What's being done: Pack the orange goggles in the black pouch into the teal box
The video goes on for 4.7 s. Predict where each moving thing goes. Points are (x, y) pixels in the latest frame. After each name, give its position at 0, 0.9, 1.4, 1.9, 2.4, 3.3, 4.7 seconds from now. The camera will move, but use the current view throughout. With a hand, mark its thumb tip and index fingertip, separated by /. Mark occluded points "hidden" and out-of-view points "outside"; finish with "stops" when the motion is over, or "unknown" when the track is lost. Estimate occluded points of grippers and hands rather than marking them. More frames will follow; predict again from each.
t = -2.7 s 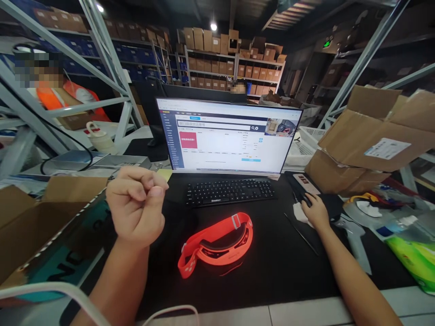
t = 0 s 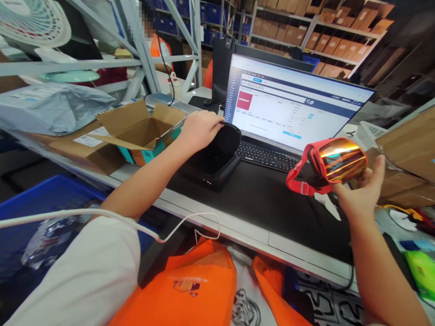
orange ski goggles: (333, 164) (284, 166) (259, 167) (257, 162) (256, 167) (259, 175) hidden
black pouch with white dots: (216, 158) (256, 179) (252, 181) (253, 177) (253, 172) (258, 170) (251, 176)
left hand: (220, 125)/(223, 123) (275, 138)/(273, 142) (269, 134)/(273, 133) (265, 136)/(270, 136) (265, 133)/(270, 132) (246, 181)/(244, 176) (258, 157)/(255, 158)

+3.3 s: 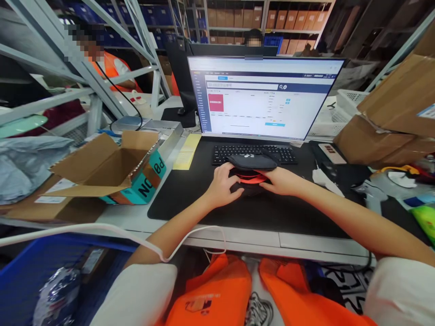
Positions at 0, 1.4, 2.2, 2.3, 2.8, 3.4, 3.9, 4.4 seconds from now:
black pouch with white dots: (250, 172) (246, 177) (253, 182) (256, 183) (222, 184) (214, 188) (227, 196) (229, 200)
left hand: (241, 188)/(238, 183) (247, 157)/(245, 159) (267, 159)/(269, 154) (263, 156)/(262, 151) (206, 159)/(204, 159) (188, 195)/(178, 200) (203, 195)/(198, 175) (206, 196)/(208, 179)
right hand: (262, 183)/(252, 171) (260, 158)/(246, 151) (266, 145)/(265, 150) (262, 141)/(262, 149) (228, 150)/(225, 148) (215, 152)/(215, 148) (202, 169)/(200, 167) (246, 162)/(248, 161)

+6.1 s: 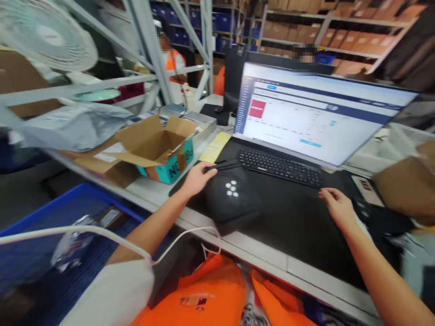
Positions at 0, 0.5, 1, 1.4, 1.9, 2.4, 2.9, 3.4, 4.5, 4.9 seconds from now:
black pouch with white dots: (232, 197) (232, 192) (256, 201) (255, 203) (252, 202) stops
black computer mouse: (362, 208) (381, 208) (381, 208) (377, 215) (364, 210) (361, 207) (364, 207) stops
left hand: (220, 170)/(218, 169) (217, 167)/(212, 174) (236, 188)/(228, 192) (235, 154)/(231, 161) (235, 161)/(241, 168) (235, 162)/(244, 168) (237, 166)/(244, 171) (237, 167)/(237, 163) (226, 153)/(232, 157) (228, 155)/(233, 162)
right hand: (324, 192)/(322, 192) (364, 202)/(373, 201) (360, 205)/(370, 201) (356, 203)/(364, 200) stops

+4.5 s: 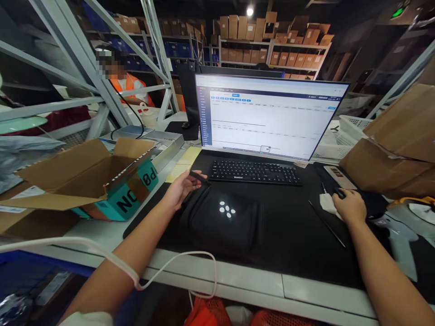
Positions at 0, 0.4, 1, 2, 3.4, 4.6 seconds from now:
left hand: (190, 169)/(199, 172) (191, 171)/(200, 177) (190, 168)/(198, 173) (191, 168)/(189, 173) (194, 169)/(190, 175) (200, 175)/(189, 174)

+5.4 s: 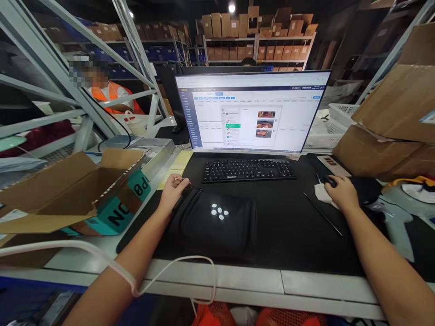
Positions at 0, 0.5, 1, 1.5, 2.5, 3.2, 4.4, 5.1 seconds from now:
left hand: (190, 179)/(179, 180) (189, 179)/(178, 180) (190, 178)/(178, 180) (190, 179)/(178, 179) (190, 179)/(178, 181) (196, 182)/(187, 180) (177, 183)/(184, 177) (177, 182)/(180, 178)

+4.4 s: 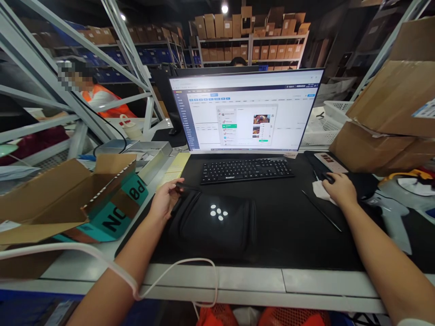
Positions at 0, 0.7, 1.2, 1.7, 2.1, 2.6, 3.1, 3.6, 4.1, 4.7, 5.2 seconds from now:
teal cardboard box: (82, 201) (82, 201) (82, 201) (82, 201) (82, 201) (82, 201) (82, 201) (82, 201) (73, 205) (80, 202) (44, 189)
black computer mouse: (330, 179) (330, 179) (330, 179) (329, 179) (330, 180) (329, 178) (330, 179) (335, 180) (329, 181) (333, 182) (335, 189)
gray barcode scanner: (394, 220) (394, 220) (394, 220) (394, 220) (394, 220) (394, 220) (394, 220) (394, 220) (394, 220) (394, 220) (426, 234)

